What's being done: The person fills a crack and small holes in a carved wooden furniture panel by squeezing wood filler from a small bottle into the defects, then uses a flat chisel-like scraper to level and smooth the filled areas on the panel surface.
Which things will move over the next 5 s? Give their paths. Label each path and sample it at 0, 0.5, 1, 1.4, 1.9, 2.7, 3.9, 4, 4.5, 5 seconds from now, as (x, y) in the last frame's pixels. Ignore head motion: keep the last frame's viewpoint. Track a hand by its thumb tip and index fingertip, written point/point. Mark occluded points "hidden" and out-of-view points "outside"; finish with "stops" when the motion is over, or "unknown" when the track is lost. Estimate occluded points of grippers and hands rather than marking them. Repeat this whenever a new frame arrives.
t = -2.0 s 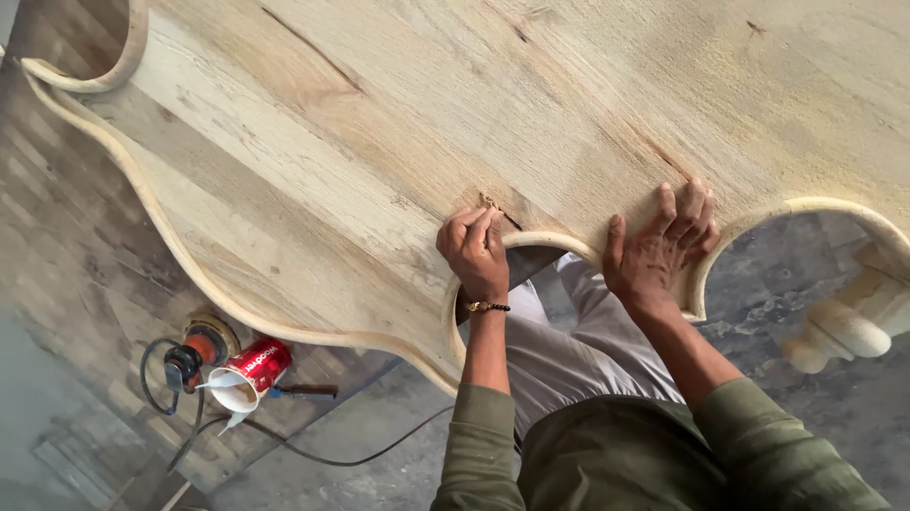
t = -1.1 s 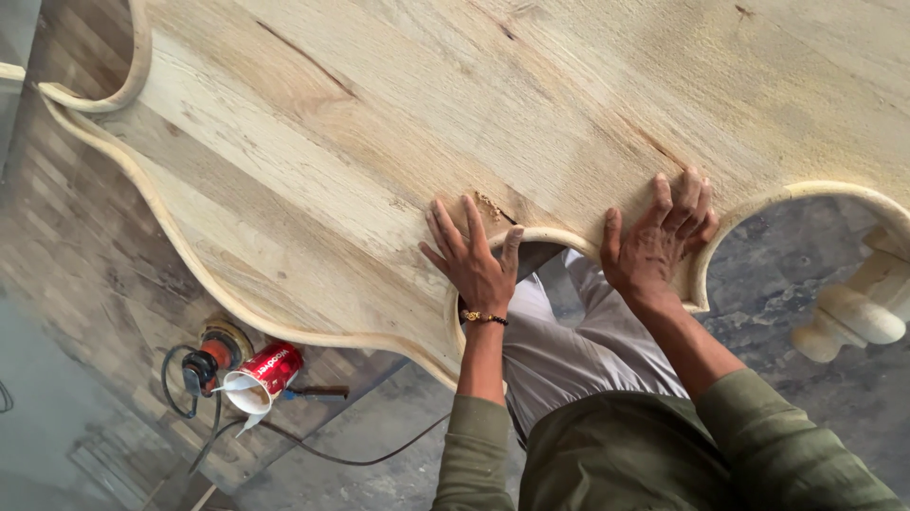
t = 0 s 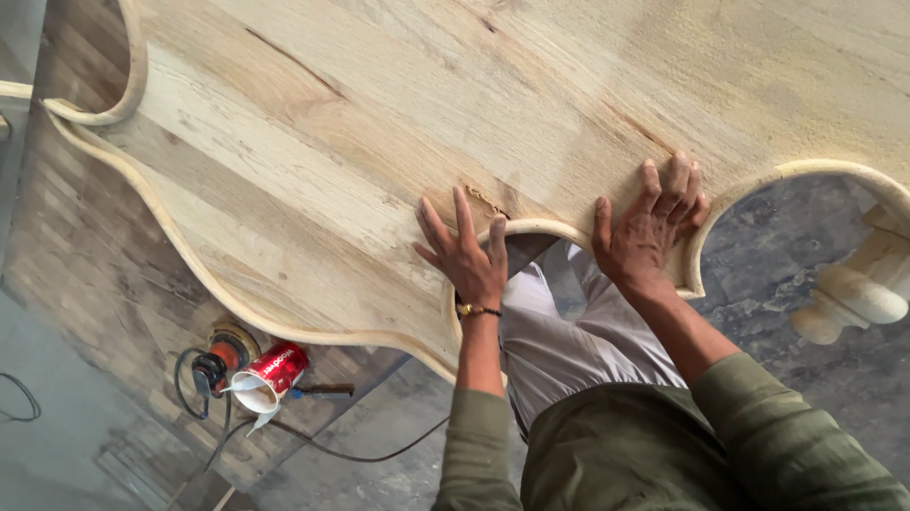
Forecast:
left hand: (503, 219)/(457, 189) (526, 236)/(493, 198) (535, 243)/(505, 205) (541, 237)/(494, 208) (514, 219)/(454, 193) (462, 178)/(386, 151) (531, 213)/(509, 132) (532, 199)/(509, 123) (552, 182)/(539, 107) (486, 122)/(446, 68)

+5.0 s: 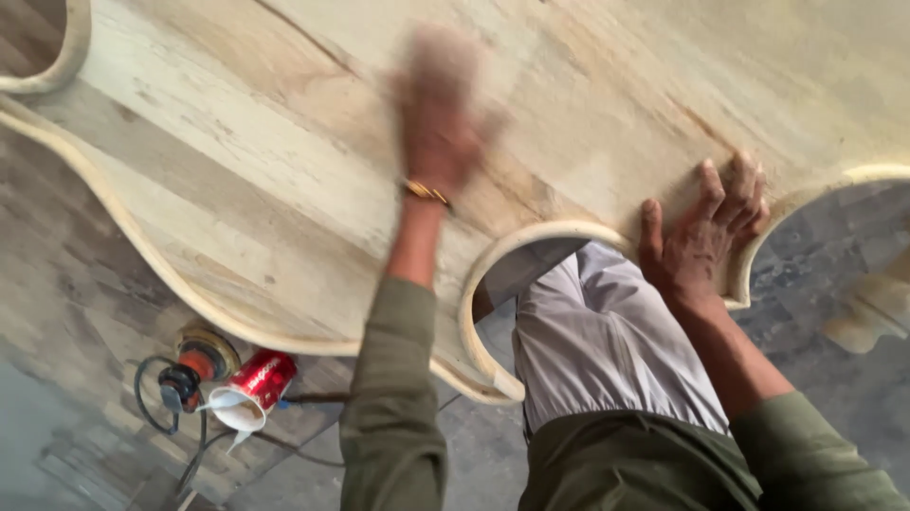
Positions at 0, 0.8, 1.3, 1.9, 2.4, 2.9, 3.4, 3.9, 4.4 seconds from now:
small white squeeze bottle: (225, 400) (225, 400) (225, 400) hidden hidden (250, 422) (230, 496) (549, 360) (522, 236)
left hand: (508, 109)/(466, 42) (548, 158)/(510, 94) (422, 353)/(423, 375) (316, 337)/(318, 343) (297, 374)/(290, 373) (319, 374)/(325, 381) (361, 392)/(357, 387) (524, 292)/(493, 273) (443, 216)/(395, 206)
right hand: (646, 205)/(708, 162) (650, 214)/(712, 173) (626, 220)/(667, 180) (606, 353)/(630, 334) (492, 389)/(476, 364) (525, 341)/(518, 324) (476, 419)/(466, 380) (578, 326)/(590, 294) (558, 234)/(558, 202)

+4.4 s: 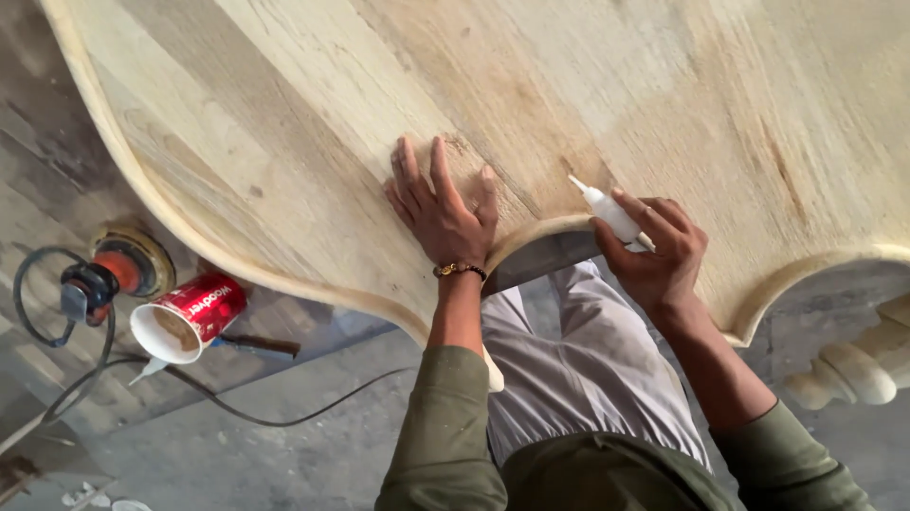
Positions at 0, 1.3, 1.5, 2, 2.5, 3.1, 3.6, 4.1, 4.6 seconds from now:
small white squeeze bottle: (611, 213) (577, 193) (577, 194) (577, 196) (579, 198) (589, 217) (591, 226) (582, 225) (581, 223)
right hand: (601, 220)/(618, 189) (586, 206)/(599, 179) (585, 205)/(599, 177) (585, 205)/(598, 177) (588, 208)/(600, 180) (597, 222)/(610, 195) (599, 228)/(612, 204) (594, 225)/(605, 201) (593, 224)/(606, 200)

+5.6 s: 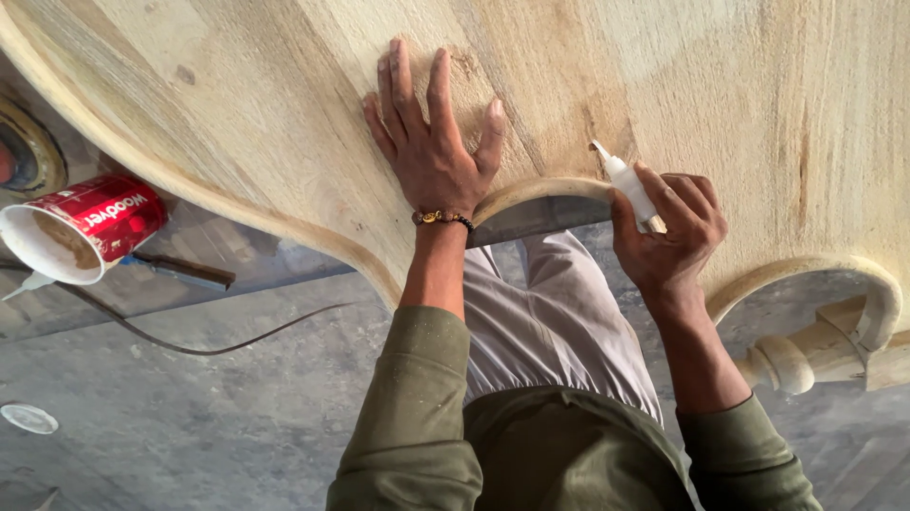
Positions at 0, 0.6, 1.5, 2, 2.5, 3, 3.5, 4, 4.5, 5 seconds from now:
small white squeeze bottle: (628, 186) (625, 184) (623, 177) (619, 163) (619, 162) (618, 164) (619, 167) stops
right hand: (617, 192)/(638, 168) (615, 190)/(635, 164) (613, 183)/(634, 159) (608, 171)/(631, 145) (609, 169)/(629, 145) (607, 171)/(627, 147) (610, 175)/(628, 151) stops

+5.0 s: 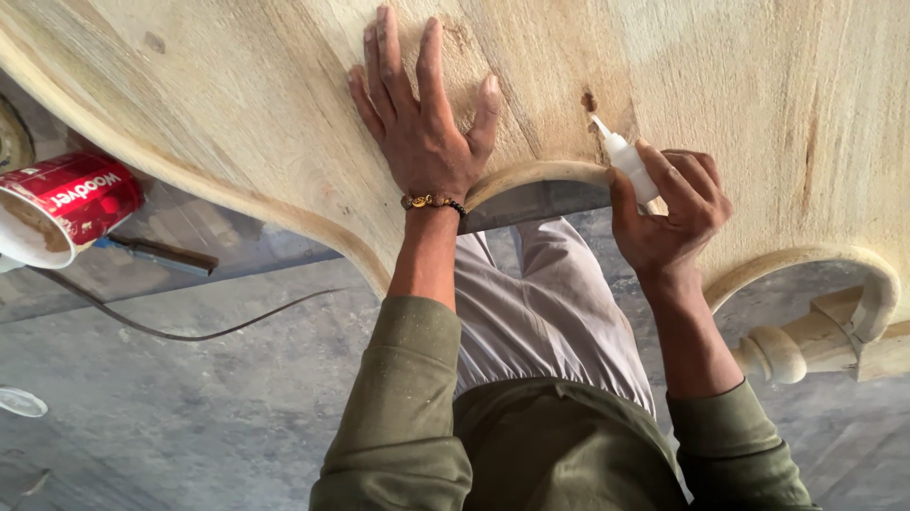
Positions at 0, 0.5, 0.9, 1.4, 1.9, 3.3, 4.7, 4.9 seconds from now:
small white squeeze bottle: (628, 163) (628, 162) (629, 168) (629, 166) (628, 165) (634, 176) (638, 181) (638, 181)

